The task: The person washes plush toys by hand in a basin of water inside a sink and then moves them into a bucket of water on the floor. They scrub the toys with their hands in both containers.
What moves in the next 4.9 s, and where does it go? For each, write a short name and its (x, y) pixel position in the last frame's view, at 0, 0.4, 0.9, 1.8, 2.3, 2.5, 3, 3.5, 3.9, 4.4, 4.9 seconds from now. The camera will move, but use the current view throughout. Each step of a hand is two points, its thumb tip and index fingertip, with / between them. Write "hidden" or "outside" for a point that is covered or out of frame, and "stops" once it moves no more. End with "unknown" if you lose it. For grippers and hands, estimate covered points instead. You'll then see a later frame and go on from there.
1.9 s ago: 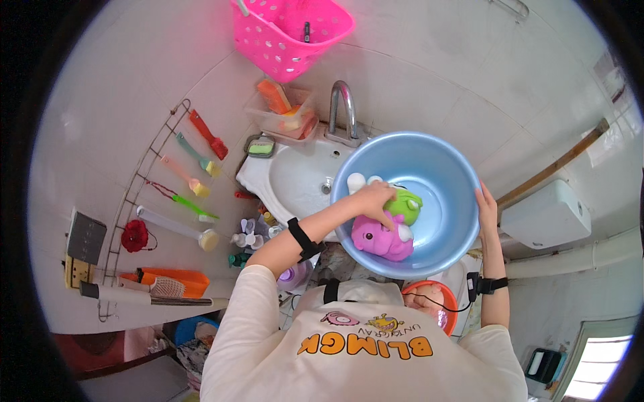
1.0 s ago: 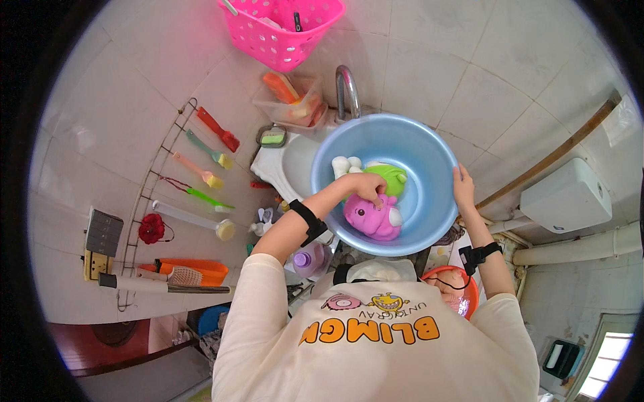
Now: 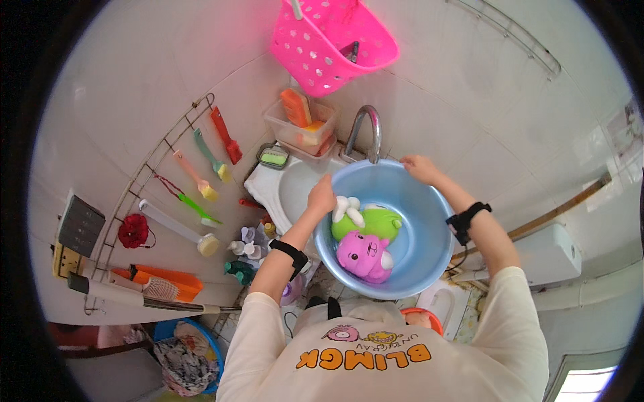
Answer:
panda plush with green hat: (367, 221) (367, 221) (367, 221) (367, 221) (367, 221) (367, 221) (378, 231) (374, 225) (383, 207) stops
left hand: (333, 193)/(329, 177) (330, 197)/(330, 184) (327, 200)/(326, 185) (329, 200)/(327, 185) (333, 199)/(328, 183) (328, 197)/(326, 184) (391, 225)/(380, 209) (387, 220)/(383, 207) (382, 183)/(379, 187) (373, 195)/(386, 176) (379, 201)/(375, 186)
right hand: (403, 162)/(401, 159) (375, 157)/(380, 157) (364, 160)/(367, 158) (368, 161)/(370, 158) (372, 152)/(380, 149) (383, 148)/(391, 144) (426, 212)/(432, 202) (427, 214)/(432, 210) stops

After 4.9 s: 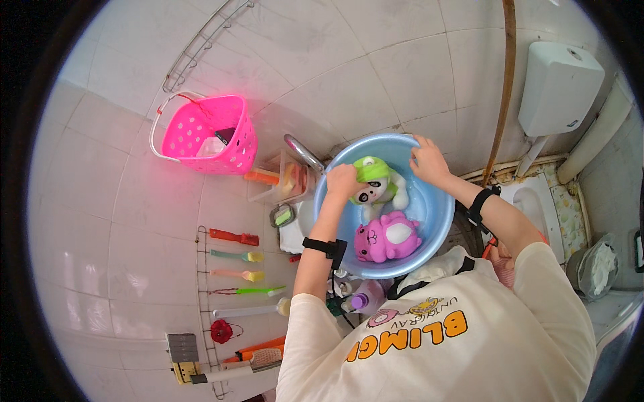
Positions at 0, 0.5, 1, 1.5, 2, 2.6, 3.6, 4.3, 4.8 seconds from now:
pink plush toy: (386, 237) (386, 237) (386, 237) (387, 235) (389, 234) (395, 221) (388, 218) (383, 221) (381, 221)
panda plush with green hat: (376, 185) (374, 181) (372, 181) (359, 182) stops
left hand: (365, 183)/(352, 175) (362, 179)/(360, 175) (363, 179)/(345, 175) (375, 236)/(362, 222) (382, 228)/(363, 221) (391, 211)/(374, 205) (390, 214)/(374, 198) (377, 224)/(363, 214) (379, 240)/(367, 235)
right hand: (414, 158)/(416, 152) (414, 158)/(416, 154) (413, 157)/(415, 153) (411, 154)/(414, 151) (410, 152)/(413, 152) (409, 153)/(413, 153) (412, 154)/(415, 151) (406, 216)/(413, 206) (408, 225)/(413, 215)

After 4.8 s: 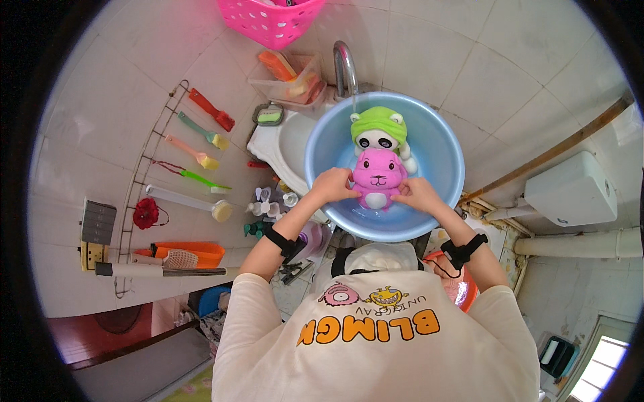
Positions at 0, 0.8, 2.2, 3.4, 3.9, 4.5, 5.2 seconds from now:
pink plush toy: (378, 178) (378, 179) (389, 158) (404, 144) (407, 131) (405, 136) (417, 156)
left hand: (360, 193)/(349, 182) (355, 192)/(347, 182) (358, 163)/(355, 163) (391, 172)/(386, 143) (396, 132)/(390, 115) (383, 123)/(393, 128) (404, 141)/(410, 150)
right hand: (394, 196)/(402, 190) (394, 196)/(401, 190) (414, 171)/(415, 164) (406, 170)/(410, 147) (418, 141)/(417, 129) (423, 135)/(416, 130) (433, 146)/(423, 149)

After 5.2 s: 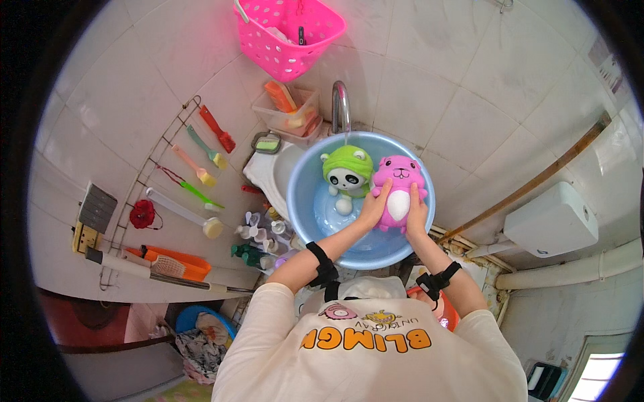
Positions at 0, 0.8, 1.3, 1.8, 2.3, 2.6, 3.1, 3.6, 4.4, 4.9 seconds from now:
pink plush toy: (399, 191) (408, 186) (418, 181) (414, 178) (401, 171) (395, 161) (391, 159) (393, 159) (395, 163) (394, 169)
left hand: (387, 177)/(393, 186) (405, 167)/(405, 176) (414, 161)/(413, 170) (414, 173)/(410, 170) (401, 184)/(397, 161) (391, 159)/(388, 153) (377, 148)/(377, 158) (385, 160)/(380, 153) (366, 170)/(382, 142) (393, 176)/(387, 137)
right hand: (414, 183)/(405, 186) (428, 176)/(417, 180) (439, 169)/(426, 172) (432, 169)/(423, 172) (406, 181)/(406, 168) (404, 159)/(401, 154) (409, 149)/(398, 151) (413, 159)/(406, 153) (438, 149)/(409, 145) (415, 162)/(417, 135)

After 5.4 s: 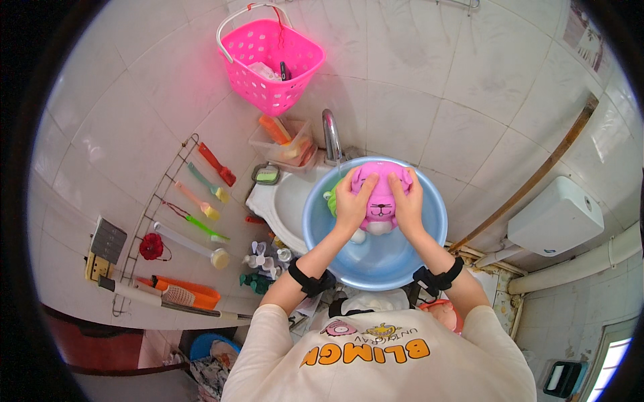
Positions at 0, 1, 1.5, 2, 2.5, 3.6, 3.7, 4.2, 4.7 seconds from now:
pink plush toy: (380, 195) (376, 216) (379, 241) (375, 248) (375, 251) (373, 254) stops
left hand: (375, 173)/(371, 167) (357, 186)/(361, 188) (368, 219)/(362, 231) (363, 246)/(358, 234) (364, 256)/(358, 248) (364, 265)/(363, 254) (365, 265)/(364, 254) (371, 266)/(368, 256) (372, 266)/(369, 257)
right hand: (389, 173)/(393, 172) (393, 180)/(387, 186) (395, 212)/(397, 216) (388, 247)/(383, 228) (393, 257)/(392, 239) (385, 267)/(385, 252) (385, 267)/(384, 253) (389, 268)/(390, 253) (392, 267)/(390, 253)

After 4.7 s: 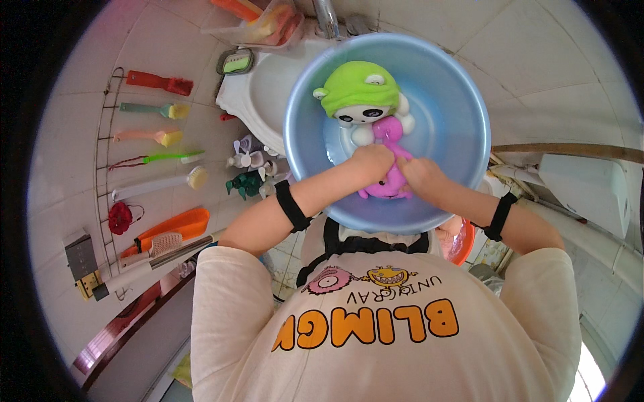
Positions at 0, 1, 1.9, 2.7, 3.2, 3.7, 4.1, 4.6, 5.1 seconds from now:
panda plush with green hat: (361, 95) (361, 95) (361, 95) (361, 95) (361, 95) (361, 95) (359, 90) (373, 96) (381, 95)
left hand: (381, 178)/(378, 165) (381, 170)/(377, 162) (380, 161)/(376, 162) (380, 155)/(379, 154) (372, 151)/(369, 142) (377, 159)/(370, 152) (336, 101)/(338, 89) (346, 91)/(337, 69) (366, 99)/(365, 92)
right hand: (405, 183)/(405, 165) (402, 175)/(403, 162) (398, 172)/(399, 160) (397, 164)/(396, 157) (400, 163)/(402, 143) (410, 168)/(409, 151) (388, 110)/(388, 93) (405, 84)/(391, 74) (403, 102)/(393, 85)

